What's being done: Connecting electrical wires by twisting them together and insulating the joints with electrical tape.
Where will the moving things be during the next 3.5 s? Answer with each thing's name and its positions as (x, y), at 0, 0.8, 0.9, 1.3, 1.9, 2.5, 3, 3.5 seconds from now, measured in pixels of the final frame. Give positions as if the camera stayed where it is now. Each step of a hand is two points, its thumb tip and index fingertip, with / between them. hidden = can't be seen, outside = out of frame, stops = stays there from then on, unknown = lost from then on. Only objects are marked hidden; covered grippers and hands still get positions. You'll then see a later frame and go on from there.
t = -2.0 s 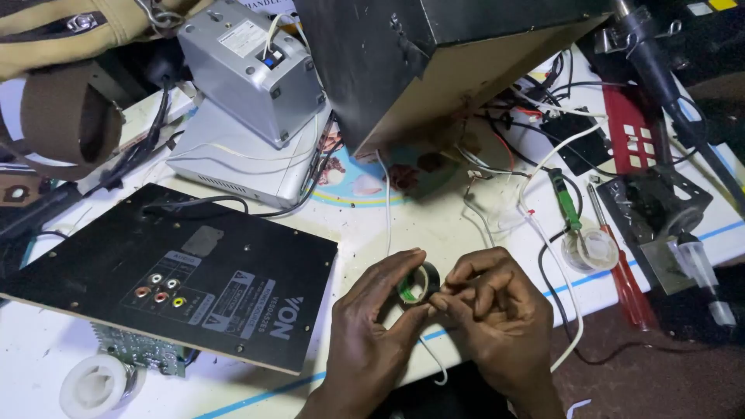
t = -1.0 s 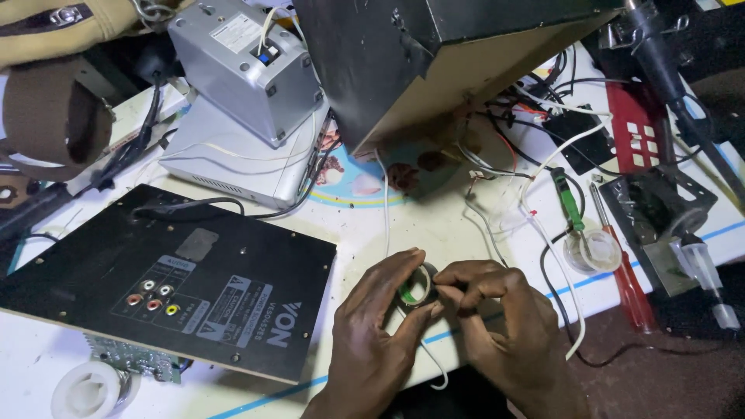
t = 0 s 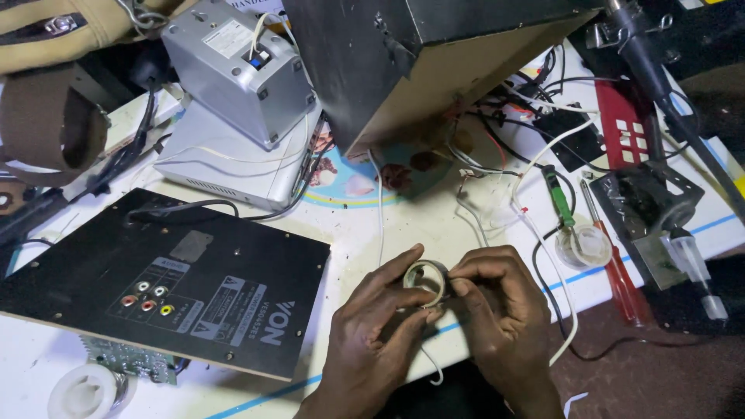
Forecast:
black electrical tape roll with green core: (426, 283) (437, 295) (438, 297) (435, 296) (438, 321) (454, 358) (484, 340) (540, 299)
crumpled scrap of black tape: hidden hidden hidden (448, 322) hidden hidden hidden (602, 328)
left hand: (431, 307)/(436, 303) (442, 320)/(445, 310) (444, 323)/(445, 311) (434, 324)/(430, 323) (460, 340)/(463, 343) (478, 342)/(448, 398) (513, 376)/(476, 381) (582, 321)/(541, 327)
right hand: (460, 281)/(455, 275) (463, 305)/(469, 292) (473, 302)/(466, 297) (463, 336)/(462, 334) (461, 322)/(482, 328) (489, 317)/(483, 367) (503, 356)/(501, 309) (619, 314)/(656, 351)

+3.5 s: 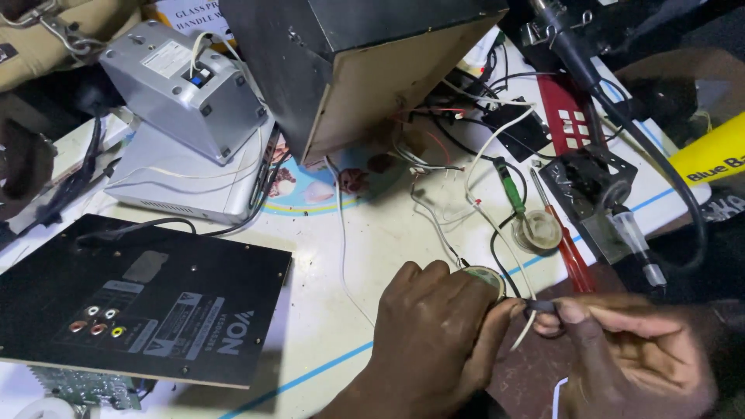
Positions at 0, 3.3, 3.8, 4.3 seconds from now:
black electrical tape roll with green core: (482, 285) (379, 330) (358, 270) (352, 262)
crumpled scrap of black tape: (541, 306) (413, 311) (396, 271) (403, 283)
left hand: (518, 301)/(485, 312) (376, 355)/(368, 327) (361, 303)/(358, 287) (352, 290)/(355, 281)
right hand: (560, 292)/(593, 323) (415, 309)/(407, 293) (405, 286)/(394, 248) (405, 282)/(388, 239)

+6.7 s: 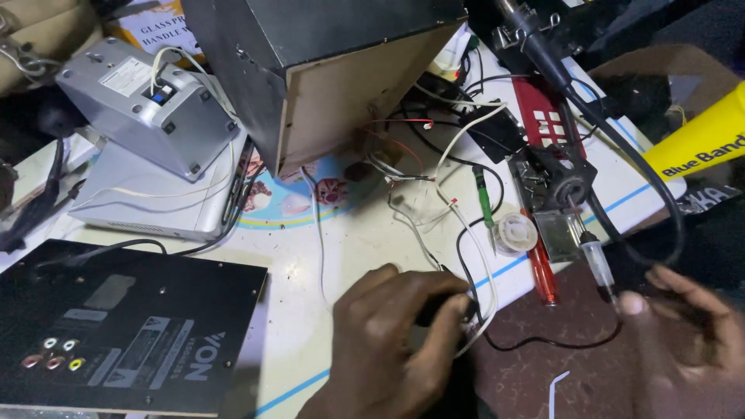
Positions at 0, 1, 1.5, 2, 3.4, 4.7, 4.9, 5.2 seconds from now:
black electrical tape roll with green core: (448, 307) hidden hidden hidden (323, 266) stops
grey cable spliced to red and white wires: (439, 263) (439, 263) (439, 263) (439, 263) (425, 295) (413, 301) stops
short strip of black tape: hidden (606, 265) (587, 209) (586, 210) (427, 289) (410, 308) stops
left hand: (466, 298)/(468, 291) (603, 276)/(603, 274) (573, 227)/(578, 191) (569, 227)/(572, 184) (419, 301)/(413, 304) (405, 310)/(403, 304) (407, 310)/(403, 305) (409, 318)/(405, 313)
right hand: (624, 297)/(657, 277) (623, 258)/(636, 245) (590, 209)/(599, 199) (591, 215)/(601, 202) (431, 301)/(463, 294) (422, 313)/(420, 304) (419, 307)/(420, 303) (420, 305)/(424, 294)

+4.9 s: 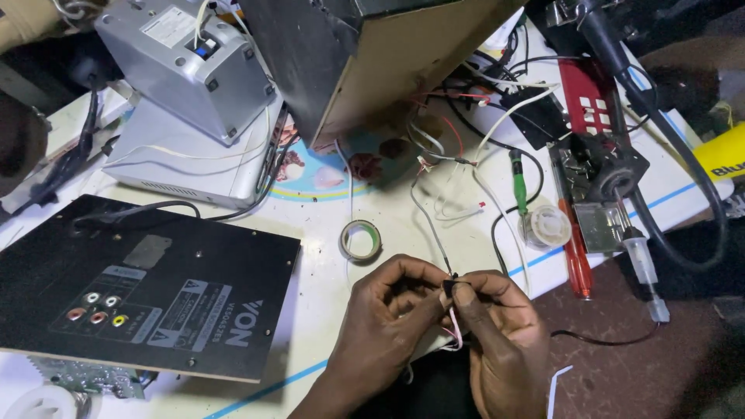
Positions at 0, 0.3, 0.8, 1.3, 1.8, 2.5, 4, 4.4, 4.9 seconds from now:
left hand: (452, 292)/(447, 286) (455, 299)/(448, 294) (445, 291)/(450, 289) (442, 298)/(445, 296) (446, 292)/(444, 290) (451, 303)/(440, 269) (439, 295)/(443, 285) (447, 290)/(443, 291) (441, 296)/(433, 295)

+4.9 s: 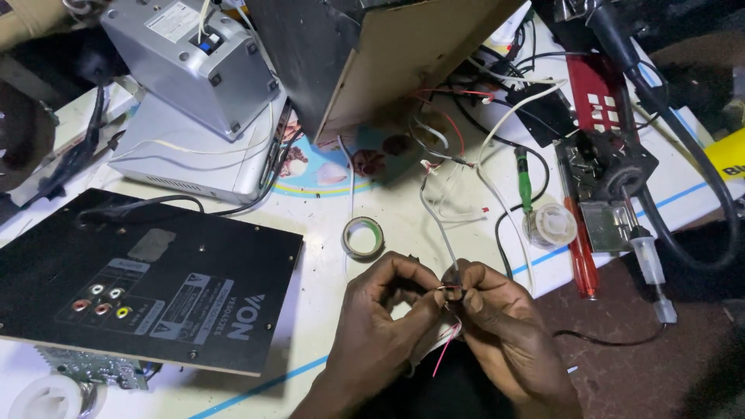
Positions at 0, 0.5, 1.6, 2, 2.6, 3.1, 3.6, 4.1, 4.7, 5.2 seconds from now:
black electrical tape roll with green core: (362, 237) (362, 237) (362, 237) (362, 237) (362, 237) (362, 237) (362, 237) (382, 247) (415, 270) (510, 291)
grey cable spliced to red and white wires: (456, 283) (451, 278) (443, 282) (436, 277) (443, 279) (438, 282) (468, 269) (473, 254) (482, 250) (482, 250)
short strip of black tape: (454, 293) (451, 281) hidden hidden (444, 276) (438, 285) (472, 272) (476, 256) (482, 255) (488, 254)
left hand: (443, 293)/(436, 292) (447, 286)/(440, 287) (446, 279)/(438, 280) (440, 276)/(434, 278) (434, 284)/(440, 278) (430, 274)/(433, 275) (393, 267)/(408, 251) (374, 269)/(381, 259) (415, 302)/(423, 287) (523, 321)/(517, 302)
right hand: (464, 296)/(461, 292) (459, 284)/(455, 276) (448, 295)/(445, 286) (444, 291)/(461, 284) (446, 290)/(452, 285) (453, 291)/(445, 293) (454, 285)/(470, 287) (461, 265)/(485, 262) (442, 283)/(444, 280) (545, 308)/(551, 308)

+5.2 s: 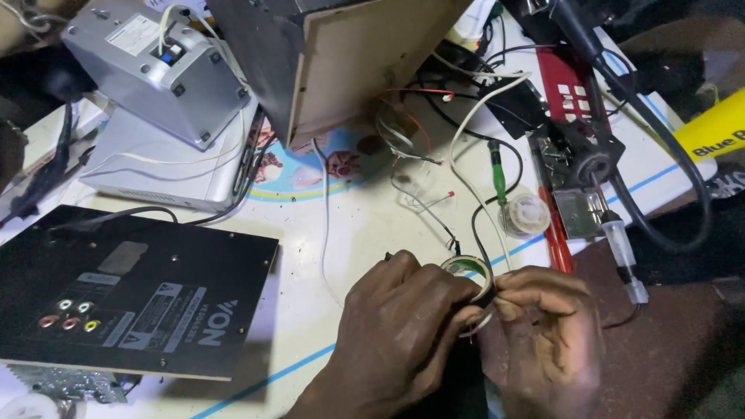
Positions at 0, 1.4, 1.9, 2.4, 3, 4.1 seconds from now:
black electrical tape roll with green core: (468, 282) hidden hidden hidden (344, 232) (344, 232)
grey cable spliced to red and white wires: (454, 244) (454, 244) (454, 244) (454, 244) (448, 252) (461, 261)
short strip of black tape: (458, 248) (458, 248) (458, 248) (458, 248) hidden (462, 264)
short strip of black tape: hidden (619, 189) (642, 184) (561, 263) (453, 257) (493, 278)
left hand: (477, 310)/(473, 292) (617, 188)/(583, 188) (625, 192)/(599, 196) (379, 234)/(373, 222) (439, 268)/(437, 255) (435, 275)/(445, 264)
right hand: (507, 297)/(513, 296) (619, 185)/(628, 184) (651, 181)/(657, 180) (561, 269)/(588, 259) (449, 261)/(484, 248) (499, 286)/(510, 272)

